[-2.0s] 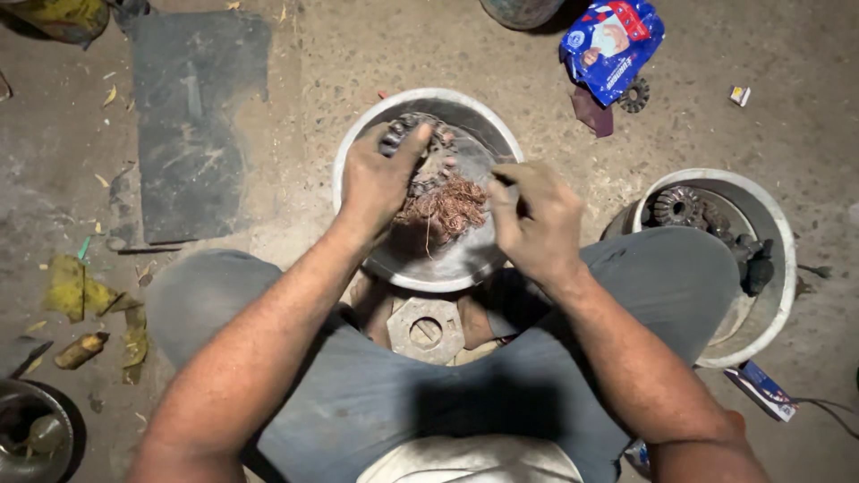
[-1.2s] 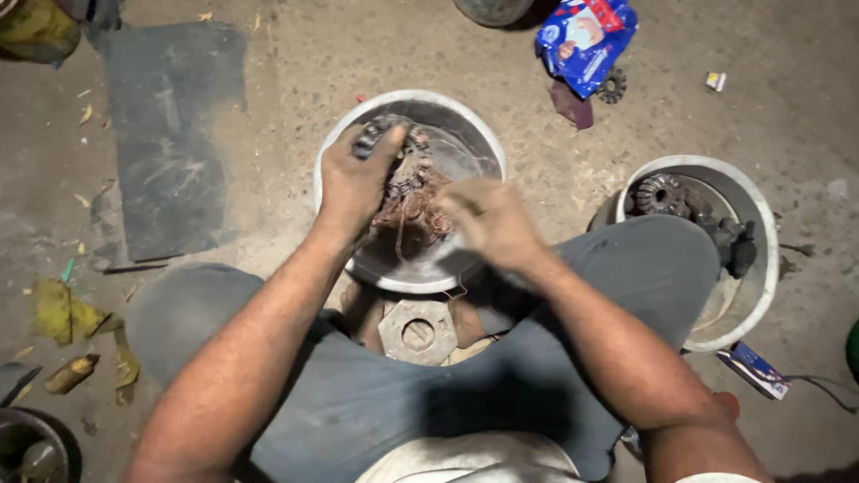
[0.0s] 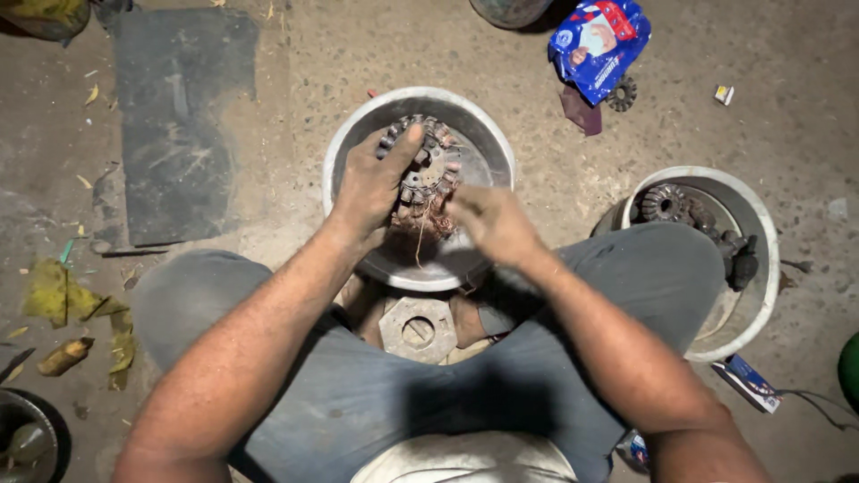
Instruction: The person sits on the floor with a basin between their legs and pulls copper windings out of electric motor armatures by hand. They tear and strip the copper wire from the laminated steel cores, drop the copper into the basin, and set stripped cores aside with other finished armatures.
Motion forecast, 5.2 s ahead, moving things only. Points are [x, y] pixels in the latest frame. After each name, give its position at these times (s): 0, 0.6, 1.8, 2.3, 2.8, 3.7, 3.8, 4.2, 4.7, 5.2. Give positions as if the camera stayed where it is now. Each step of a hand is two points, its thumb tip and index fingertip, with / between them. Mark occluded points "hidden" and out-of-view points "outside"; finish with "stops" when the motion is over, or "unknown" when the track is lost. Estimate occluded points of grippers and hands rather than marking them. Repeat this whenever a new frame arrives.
round slotted steel motor core: [419, 158] [402, 150] [415, 155] [407, 145] [404, 163] [408, 152] [414, 156] [417, 152] [403, 148] [414, 150]
thin copper wire strand: [450, 203] [438, 203] [448, 187] [478, 177] [423, 203] [469, 172] [448, 183] [478, 168] [476, 175] [451, 187]
left hand: [415, 129]/[428, 131] [408, 122]/[408, 124] [412, 127]/[421, 128] [403, 115]/[421, 119] [399, 134]/[412, 135] [408, 125]/[415, 123] [412, 127]/[417, 128] [415, 127]/[420, 126] [405, 122]/[408, 122] [416, 125]/[414, 121]
right hand: [449, 202]/[457, 209] [449, 206]/[447, 190] [456, 190]/[454, 183] [478, 177]/[470, 181] [432, 202]/[427, 174] [468, 189]/[466, 173] [456, 193]/[456, 170] [475, 180]/[475, 179] [480, 179]/[483, 162] [461, 192]/[460, 190]

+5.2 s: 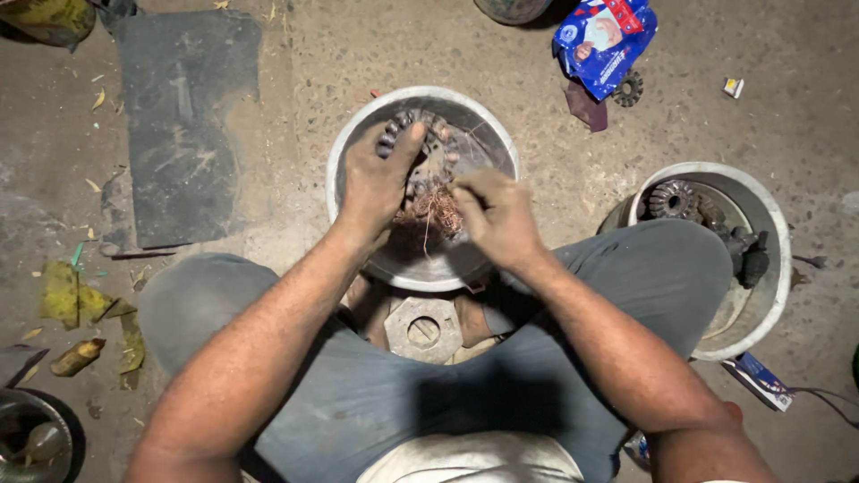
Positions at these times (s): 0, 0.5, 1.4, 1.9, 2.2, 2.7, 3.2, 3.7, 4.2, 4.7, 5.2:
round slotted steel motor core: [416, 150] [394, 129] [409, 141] [413, 152] [412, 147] [398, 143] [413, 160] [436, 168] [458, 170] [433, 196] [421, 188]
thin copper wire strand: [454, 186] [488, 173] [490, 161] [451, 186] [464, 187] [493, 160] [467, 173] [456, 204] [459, 200] [461, 195] [463, 190]
left hand: [417, 125]/[416, 121] [395, 108]/[398, 110] [411, 116]/[412, 112] [415, 126]/[416, 127] [408, 119]/[417, 117] [406, 120]/[405, 118] [425, 138]/[421, 142] [453, 181]/[430, 154] [451, 214]/[458, 166] [438, 157]/[434, 158] [427, 135]/[420, 153]
right hand: [464, 192]/[463, 190] [488, 177]/[482, 175] [490, 172]/[488, 172] [460, 189]/[456, 172] [473, 189]/[469, 185] [494, 172]/[497, 161] [476, 179]/[480, 165] [468, 180]/[467, 150] [483, 178]/[491, 140] [463, 219]/[462, 163] [480, 206]/[476, 188]

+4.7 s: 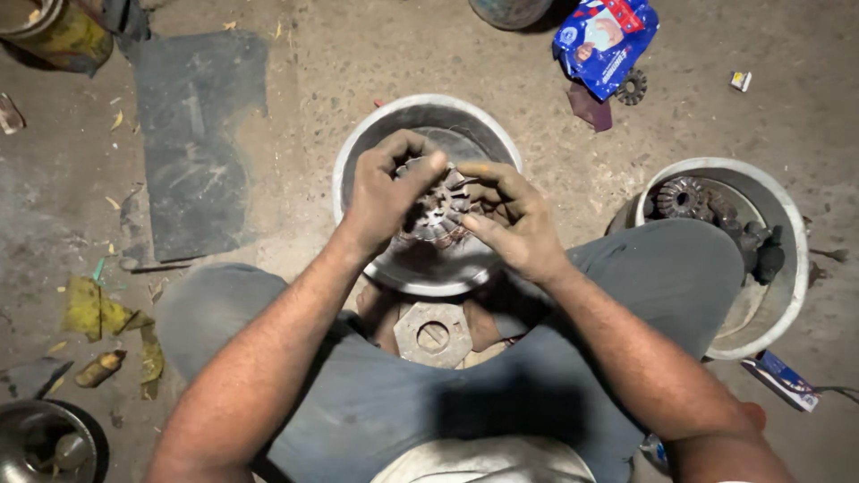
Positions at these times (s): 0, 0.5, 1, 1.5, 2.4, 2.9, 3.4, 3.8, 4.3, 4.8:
round slotted steel motor core: [436, 201] [425, 194] [424, 193] [401, 165] [409, 182] [406, 178] [407, 175] [412, 182] [401, 173] [406, 178]
thin copper wire strand: [463, 200] [466, 195] [460, 207] [503, 174] [499, 170] [456, 185] [494, 166] [447, 191] [501, 162] [462, 184]
left hand: [440, 163]/[436, 164] [428, 141]/[422, 160] [417, 133]/[412, 156] [394, 119]/[387, 138] [403, 127]/[402, 146] [411, 130]/[400, 143] [399, 118]/[395, 133] [406, 125]/[396, 144] [394, 119]/[387, 133] [400, 121]/[392, 145]
right hand: [466, 223]/[464, 168] [483, 210]/[477, 192] [474, 211]/[473, 205] [513, 179]/[515, 179] [509, 173]/[505, 171] [466, 191]/[461, 179] [505, 173]/[499, 171] [463, 196]/[455, 182] [510, 170]/[502, 167] [471, 189]/[466, 177]

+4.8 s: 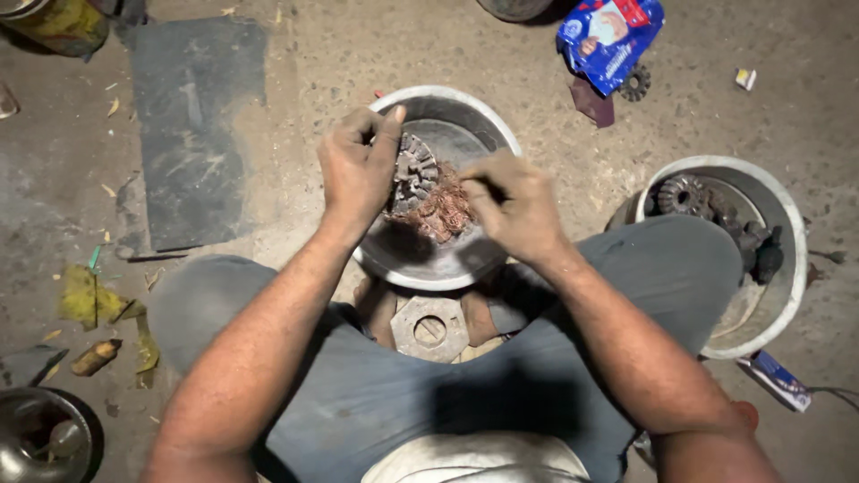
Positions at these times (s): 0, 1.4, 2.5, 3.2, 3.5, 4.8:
round slotted steel motor core: [405, 170] [410, 175] [411, 173] [406, 164] [404, 167] [465, 138]
thin copper wire strand: [462, 178] [468, 182] [454, 184] [482, 175] [484, 157] [526, 157]
left hand: [400, 112]/[392, 137] [405, 114]/[399, 138] [407, 122]/[401, 141] [395, 105]/[396, 129] [403, 112]/[395, 129] [470, 81]/[461, 115]
right hand: [471, 183]/[466, 171] [477, 185]/[475, 182] [462, 193]/[457, 176] [490, 181]/[483, 177] [489, 174]/[491, 146] [539, 153]/[531, 152]

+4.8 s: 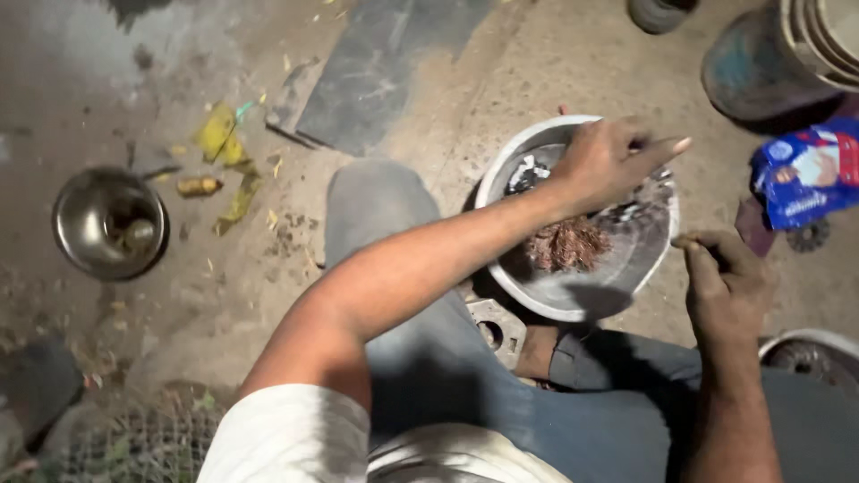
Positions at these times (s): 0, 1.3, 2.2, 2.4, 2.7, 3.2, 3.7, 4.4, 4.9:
round slotted steel motor core: [636, 192] [578, 207] [584, 188] [579, 200] [577, 186] [576, 162] [578, 201] [581, 165] [570, 193]
thin copper wire strand: [675, 241] [620, 230] [620, 234] [636, 231] [627, 235] [628, 231] [616, 230] [652, 235] [619, 227]
left hand: [683, 145]/[645, 170] [625, 157]/[595, 170] [635, 150]/[608, 162] [634, 164]/[601, 179] [619, 126]/[591, 153] [610, 118]/[589, 120] [628, 164]/[605, 163] [603, 105]/[580, 136] [601, 137]/[574, 165]
right hand: [692, 246]/[683, 241] [618, 242]/[627, 218] [629, 243]/[630, 241] [639, 240]/[638, 242] [637, 241]/[640, 242] [638, 241]/[640, 233] [621, 237]/[618, 231] [664, 244]/[662, 239] [619, 242]/[628, 220]

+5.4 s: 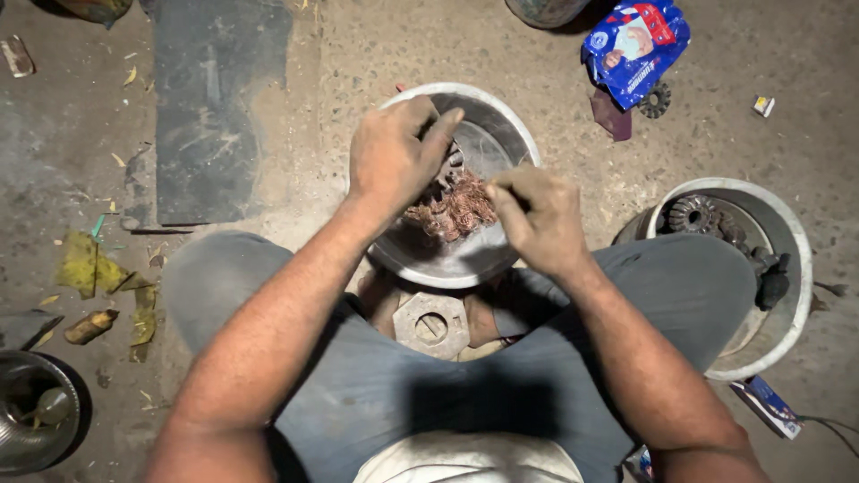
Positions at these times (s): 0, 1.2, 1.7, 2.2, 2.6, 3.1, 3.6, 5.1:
round slotted steel motor core: [429, 164] [424, 162] [424, 156] [405, 142] [445, 186] [477, 153] [442, 146] [416, 132]
thin copper wire strand: [489, 186] [469, 186] [492, 174] [490, 184] hidden hidden hidden [479, 193]
left hand: [455, 115]/[432, 133] [436, 97]/[426, 112] [427, 88]/[435, 111] [413, 76]/[408, 102] [468, 136]/[452, 146] [468, 149]/[475, 128] [438, 122]/[438, 113] [410, 99]/[411, 104]
right hand: [499, 187]/[498, 184] [478, 195]/[478, 162] [495, 180]/[490, 179] [503, 188]/[501, 181] [471, 213]/[478, 178] [495, 179]/[495, 177] [528, 182]/[544, 141] [486, 198]/[481, 189]

